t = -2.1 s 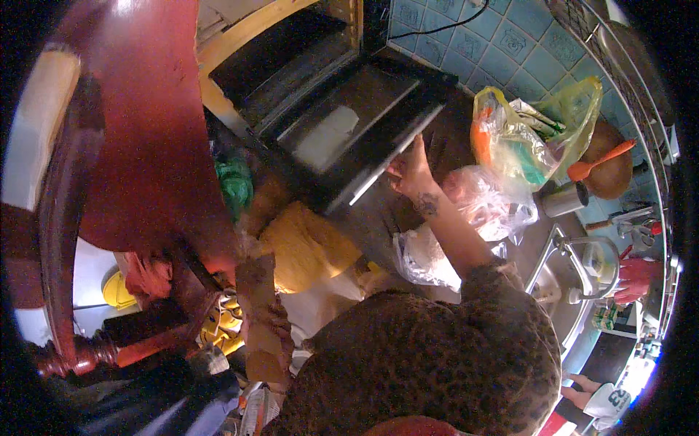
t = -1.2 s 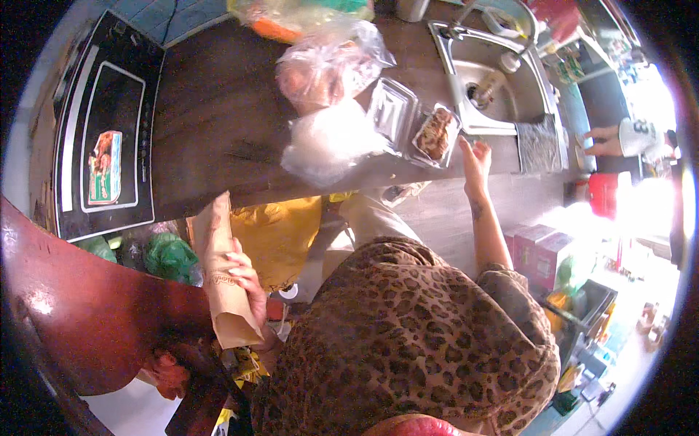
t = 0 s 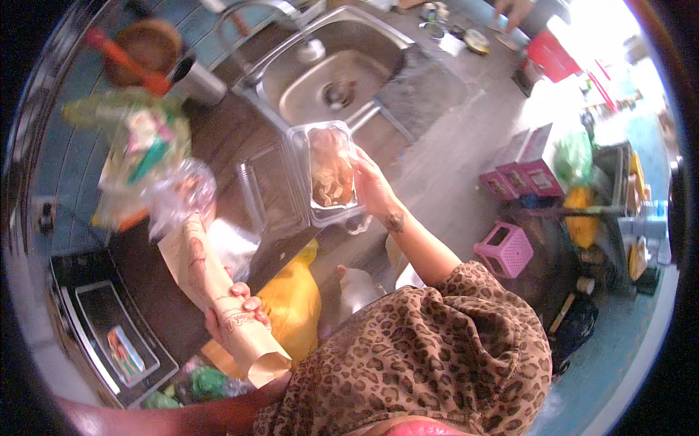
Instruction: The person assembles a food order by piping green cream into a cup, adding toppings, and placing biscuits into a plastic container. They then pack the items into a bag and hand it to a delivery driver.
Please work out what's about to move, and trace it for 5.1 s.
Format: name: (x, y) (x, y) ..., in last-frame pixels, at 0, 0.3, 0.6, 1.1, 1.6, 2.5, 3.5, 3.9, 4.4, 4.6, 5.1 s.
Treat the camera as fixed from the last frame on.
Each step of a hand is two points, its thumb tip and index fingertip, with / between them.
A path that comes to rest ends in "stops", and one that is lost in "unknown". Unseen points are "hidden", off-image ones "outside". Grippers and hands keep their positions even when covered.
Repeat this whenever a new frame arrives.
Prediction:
long brown paper bag: (218, 296) (481, 77) (549, 30) outside outside outside outside outside outside outside outside
clear clamshell box with almond cake: (330, 169) (492, 121) (555, 100) (561, 51) outside outside outside outside stops
left hand: (203, 314)/(224, 271) (351, 120)/(379, 103) (491, 36)/(504, 49) outside outside outside outside outside outside outside outside
right hand: (350, 157)/(338, 143) (512, 116)/(496, 100) (564, 99)/(550, 91) (568, 52)/(562, 48) outside outside outside outside outside outside outside

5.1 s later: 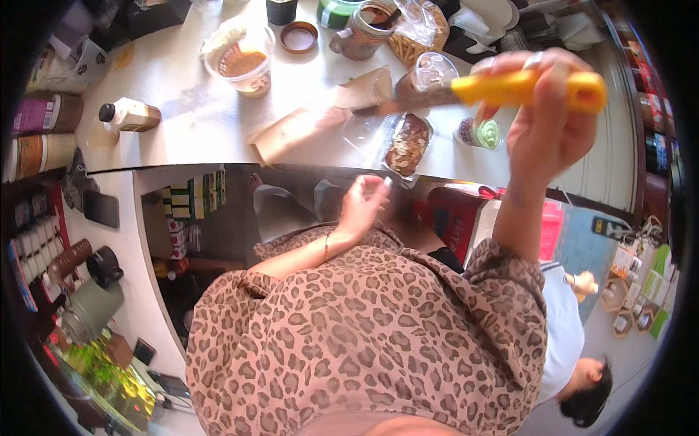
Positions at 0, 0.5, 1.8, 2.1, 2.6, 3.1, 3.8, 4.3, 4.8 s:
clear clamshell box with almond cake: (407, 144) (407, 144) (393, 166) (392, 162) (390, 152) (385, 150) (383, 148) (382, 147) (388, 146)
yellow-handled knife: (481, 92) (425, 176) (440, 188) (415, 165) (418, 164) (445, 159) (418, 151) (443, 140) (420, 133)
left hand: (381, 185)/(374, 182) (364, 169)/(346, 154) (392, 189)/(373, 150) (400, 183)/(372, 144) (393, 172)/(370, 138) (389, 171)/(364, 137) (390, 167)/(362, 135) (385, 170)/(359, 135) (391, 163)/(368, 132)
right hand: (553, 82)/(539, 64) (425, 179)/(440, 167) (453, 182)/(459, 177) (418, 158)/(428, 153) (421, 157)/(426, 153) (463, 152)/(464, 148) (421, 144)/(426, 142) (453, 128)/(455, 126) (419, 124)/(426, 122)

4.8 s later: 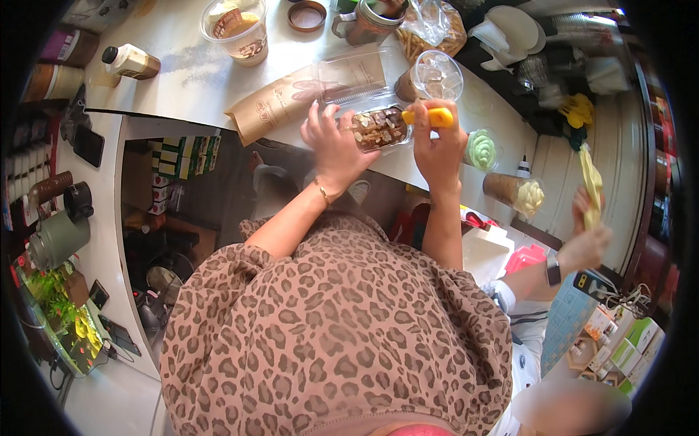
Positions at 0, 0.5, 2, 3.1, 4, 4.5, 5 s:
clear clamshell box with almond cake: (378, 128) (370, 127) (369, 127) (376, 142) (359, 162) (320, 121) (380, 153)
yellow-handled knife: (415, 117) (416, 141) (383, 157) (425, 149) stops
left hand: (378, 147)/(359, 111) (372, 148)/(354, 110) (333, 158)/(308, 125) (323, 164)/(327, 146) (229, 90)/(255, 70) (215, 71)/(250, 54) (378, 159)/(359, 143)
right hand: (415, 108)/(423, 107) (432, 129)/(435, 128) (370, 190)/(372, 183) (394, 163)/(382, 153) outside outside unknown

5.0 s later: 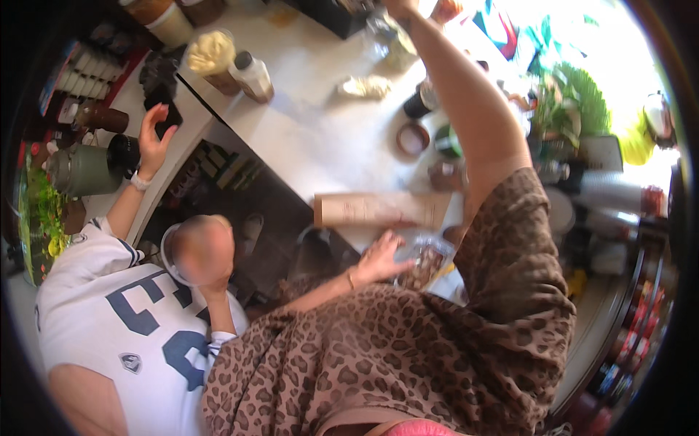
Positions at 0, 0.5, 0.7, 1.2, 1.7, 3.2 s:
clear clamshell box with almond cake: (423, 264) (417, 255) (417, 252) (418, 266) hidden (393, 266)
left hand: (417, 266)/(405, 245) (395, 245)/(391, 230) (389, 243)/(391, 228) (415, 273)/(402, 251) (421, 258)/(418, 247) (393, 259)/(379, 221)
right hand: outside (445, 257)/(442, 260) (434, 245)/(434, 243) (308, 26)/(309, 26) (274, 5)/(277, 2) (430, 295)/(431, 298)

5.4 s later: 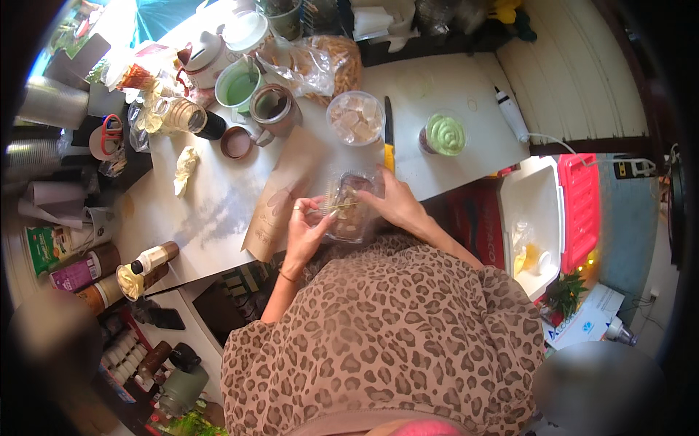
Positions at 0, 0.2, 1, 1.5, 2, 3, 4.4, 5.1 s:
clear clamshell box with almond cake: (352, 207) (334, 203) (287, 257) stops
clear cup of iced coffee: (355, 118) (355, 118) (297, 180) (322, 177) (327, 176) hidden hidden hidden
round white paper sheet: hidden hidden (352, 13) (380, 21) (363, 2) (370, 168) (356, 172) (347, 168)
bunch of biscuit sticks: hidden hidden hidden hidden hidden hidden (296, 87) (336, 168)
left hand: (331, 216)/(318, 208) (315, 210)/(300, 190) (332, 189)/(267, 164) (352, 197)/(297, 157) (360, 192)/(293, 160) (336, 189)/(338, 193) (326, 190)/(326, 192) (319, 188)/(321, 193)
right hand: (363, 191)/(374, 172) (411, 84)/(412, 81) outside (399, 0)/outside (418, 13)/(413, 5) (329, 84)/(323, 85) (291, 90)/(295, 86) (341, 173)/(340, 158)

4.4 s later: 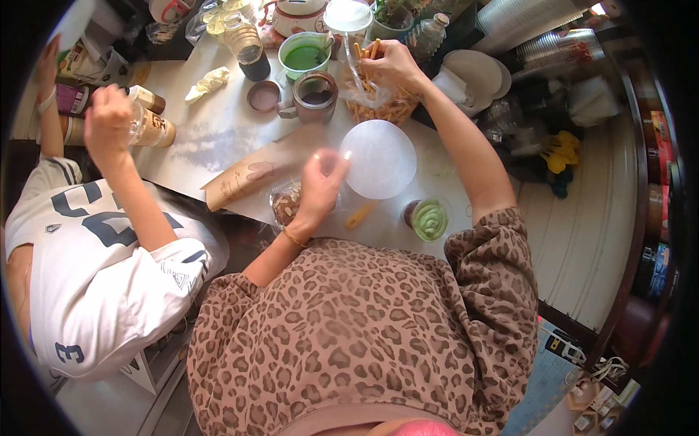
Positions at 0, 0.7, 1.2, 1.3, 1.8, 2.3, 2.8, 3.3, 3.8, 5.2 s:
clear cup of iced coffee: hidden hidden hidden hidden hidden hidden hidden hidden (364, 162) (343, 131)
round white paper sheet: (378, 159) (371, 152) (376, 153) (380, 153) (387, 152) (368, 151) (361, 146) (363, 157) (362, 159) (344, 127)
bunch of biscuit sticks: (367, 60) (369, 145) (373, 151) (377, 151) (383, 151) (367, 150) (359, 144) (367, 152) (370, 161) (342, 126)
clear plastic cup lid: hidden hidden hidden hidden hidden hidden (523, 120) (367, 150) (365, 158) (344, 126)
left hand: (348, 159)/(344, 161) (343, 154)/(339, 159) (345, 154)/(339, 159) (351, 155)/(344, 159) (358, 154)/(351, 156) (341, 155)/(336, 156) (332, 149)/(327, 153) (335, 158)/(337, 159) (344, 157)/(346, 158) (317, 136)/(315, 135)
right hand: (362, 60)/(366, 59) (373, 152)/(377, 140) (389, 94)/(390, 85) (382, 60)/(382, 54) (375, 74)/(379, 69) (387, 139)/(393, 132) (527, 118)/(536, 113) (375, 178)/(359, 123) (386, 186)/(362, 140) (461, 71)/(474, 62)

